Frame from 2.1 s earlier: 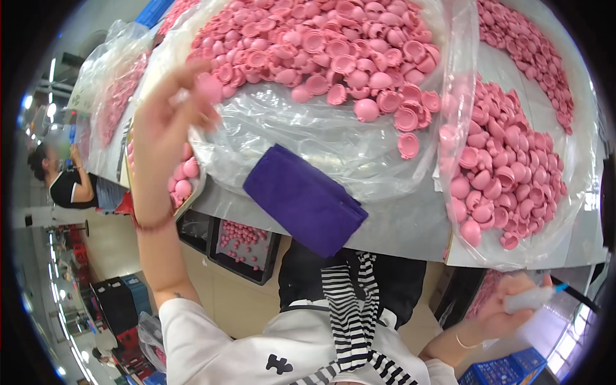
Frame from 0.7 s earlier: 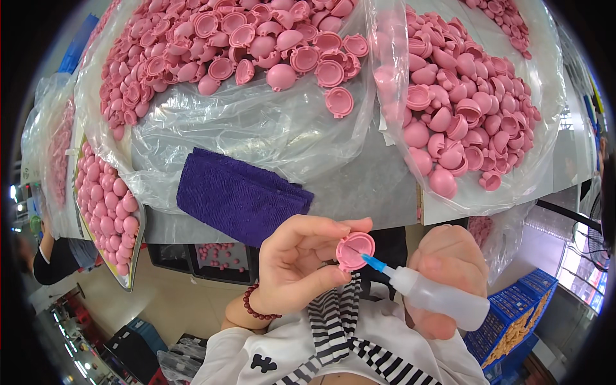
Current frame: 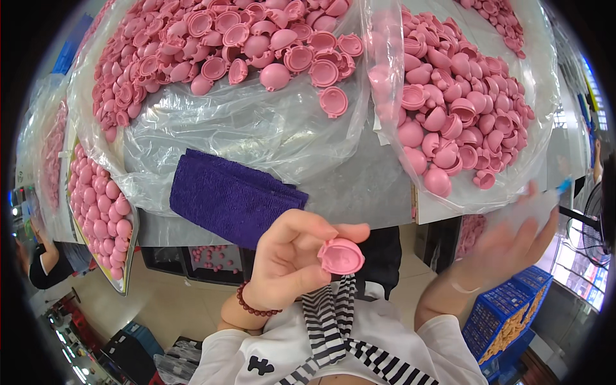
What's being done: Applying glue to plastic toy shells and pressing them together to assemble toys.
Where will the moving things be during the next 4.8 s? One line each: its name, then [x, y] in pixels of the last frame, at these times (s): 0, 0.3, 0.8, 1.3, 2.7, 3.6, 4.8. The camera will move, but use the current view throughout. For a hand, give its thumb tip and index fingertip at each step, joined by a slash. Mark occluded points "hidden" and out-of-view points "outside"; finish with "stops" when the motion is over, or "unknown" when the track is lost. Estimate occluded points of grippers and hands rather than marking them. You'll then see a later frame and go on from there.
glue bottle with blue nozzle: [534, 209] [555, 162] [553, 166] stops
pink rimmed toy shell: [341, 257] [355, 262] [336, 251] [340, 256] [308, 249] [345, 264] [326, 285]
pink domed toy shell: [484, 179] [484, 179] [484, 179] [484, 179] [359, 237] [361, 258] [330, 280]
left hand: [330, 281]/[331, 227] [340, 286]/[343, 233] [337, 285]/[318, 231] [341, 291]/[321, 234] [313, 276]/[293, 228] [354, 282]/[355, 236] [303, 297]/[342, 247]
right hand: [540, 217]/[553, 194] [548, 162]/[556, 160] [552, 172]/[573, 183] [572, 187]/[591, 199] [356, 241]/[357, 213] [363, 286]/[353, 204] [544, 164]/[546, 162]

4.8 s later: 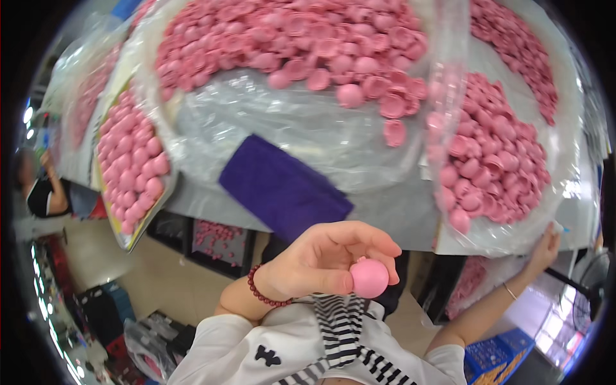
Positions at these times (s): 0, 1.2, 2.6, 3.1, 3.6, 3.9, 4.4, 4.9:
glue bottle with blue nozzle: [555, 228] [492, 271] [481, 288] [484, 282] [526, 271] [560, 229] [548, 220] [548, 220]
pink rimmed toy shell: hidden [360, 221] [396, 264] [391, 259] [384, 254] [398, 263] [393, 266] [397, 261]
left hand: [349, 284]/[383, 251] [335, 182]/[350, 185] [377, 284]/[394, 243] [380, 283]/[392, 243] [378, 270]/[388, 236] [377, 269]/[395, 252] [377, 273]/[392, 242] [370, 270]/[401, 229]
right hand: [551, 226]/[553, 225] [500, 289]/[493, 240] [445, 353]/[457, 276] [451, 351]/[461, 268] [525, 293]/[539, 261] [556, 232]/[564, 233] [482, 232]/[494, 222] [478, 245]/[494, 227]

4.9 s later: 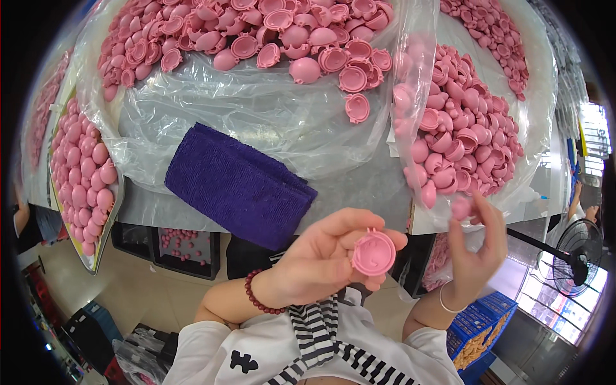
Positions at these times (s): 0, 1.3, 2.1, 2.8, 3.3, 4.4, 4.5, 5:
glue bottle with blue nozzle: [532, 197] [532, 197] [532, 197] [532, 197] [532, 197] [529, 190] [533, 193] [536, 224]
pink rimmed toy shell: [373, 253] [390, 264] [399, 262] [390, 271] [389, 280] [358, 267] [343, 284] hidden
pink domed toy shell: [461, 207] [400, 261] [409, 261] [399, 269] [398, 279] [361, 261] [346, 279] hidden
left hand: [344, 268]/[374, 216] [380, 276]/[398, 239] [388, 279]/[401, 234] [390, 291]/[399, 246] [387, 299]/[393, 255] [346, 280]/[378, 249] [330, 319]/[365, 276] [62, 152]/[52, 143]
right hand: [456, 223]/[474, 204] [385, 261]/[401, 242] [385, 273]/[407, 247] [382, 283]/[392, 256] [411, 283]/[397, 274] [527, 196]/[528, 194] [529, 193]/[527, 192] [539, 226]/[540, 212]

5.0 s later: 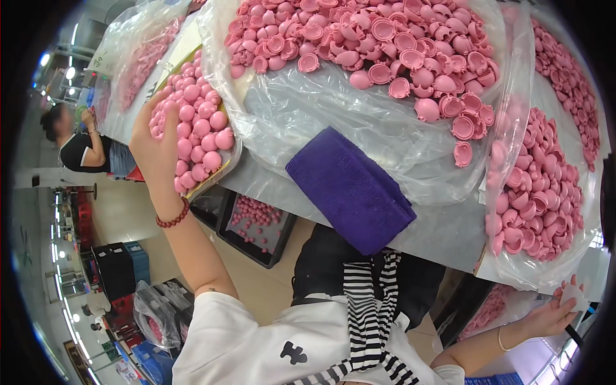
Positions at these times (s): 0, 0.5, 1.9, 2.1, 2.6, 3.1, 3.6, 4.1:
glue bottle with blue nozzle: [575, 296] [550, 317] [513, 300] [512, 304] [511, 300] [510, 297] [565, 289] [577, 274]
pink rimmed toy shell: hidden [273, 58] [431, 268] [430, 270] [430, 272] [426, 270] [428, 272] [430, 274]
left hand: [177, 105]/[166, 93] [270, 66]/[267, 62] [411, 285]/[432, 244] [410, 287]/[433, 246] [412, 290]/[433, 248] [413, 289]/[430, 250] [411, 279]/[434, 258] [407, 269]/[445, 247]
right hand: [576, 299]/[581, 285] [546, 325]/[555, 295] [438, 350]/[473, 291] [462, 365]/[486, 291] [462, 361]/[485, 286] [470, 362]/[485, 283] [564, 294]/[575, 287] [572, 276]/[581, 279]

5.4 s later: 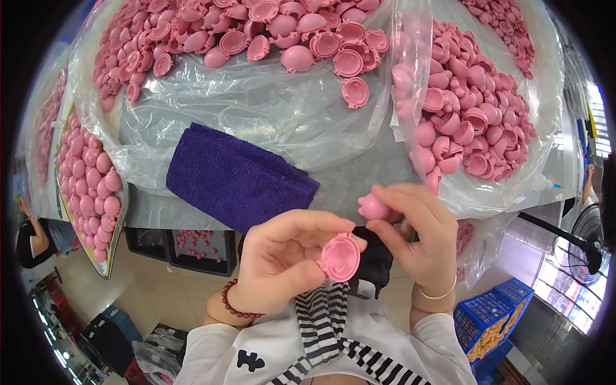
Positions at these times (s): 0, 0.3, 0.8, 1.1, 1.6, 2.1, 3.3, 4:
glue bottle with blue nozzle: [542, 183] [542, 183] [542, 183] [542, 183] [542, 183] [542, 183] [545, 180] [537, 222]
pink rimmed toy shell: [340, 257] [342, 257] [355, 258] [359, 252] [359, 260] [361, 275] [304, 284] hidden
pink domed toy shell: [373, 206] [372, 202] [370, 253] [372, 248] [372, 257] [374, 272] [307, 278] hidden
left hand: [332, 279]/[339, 221] [313, 258]/[350, 222] [353, 271]/[356, 230] [355, 272]/[360, 225] [367, 291]/[371, 233] [367, 292]/[375, 255] [285, 316]/[325, 262] [129, 100]/[126, 86]
right hand: [382, 227]/[387, 197] [383, 219]/[385, 191] [365, 258]/[378, 233] [368, 256]/[384, 234] [371, 281]/[387, 192] [368, 293]/[357, 236] [540, 184]/[538, 183] [538, 226]/[539, 195]

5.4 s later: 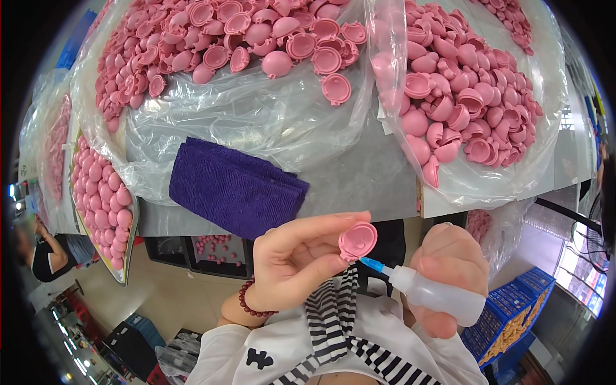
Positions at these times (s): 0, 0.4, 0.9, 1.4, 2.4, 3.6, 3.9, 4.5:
glue bottle with blue nozzle: [437, 295] [430, 290] [431, 276] [427, 276] [550, 157] stops
pink rimmed toy shell: [357, 241] [355, 243] [354, 244] [347, 244] [342, 248] [338, 251] [346, 252] [339, 252]
left hand: [346, 262]/[343, 215] [344, 266]/[344, 216] [340, 263]/[347, 220] [341, 262]/[340, 226] [316, 274]/[337, 215] [333, 265]/[333, 222] [341, 262]/[341, 228] [349, 287]/[345, 220]
right hand: [416, 349]/[425, 260] [431, 352]/[429, 255] [428, 348]/[432, 246] [434, 347]/[431, 245] [471, 182]/[483, 172] [356, 250]/[359, 224] [360, 251]/[364, 226] [357, 274]/[375, 206]

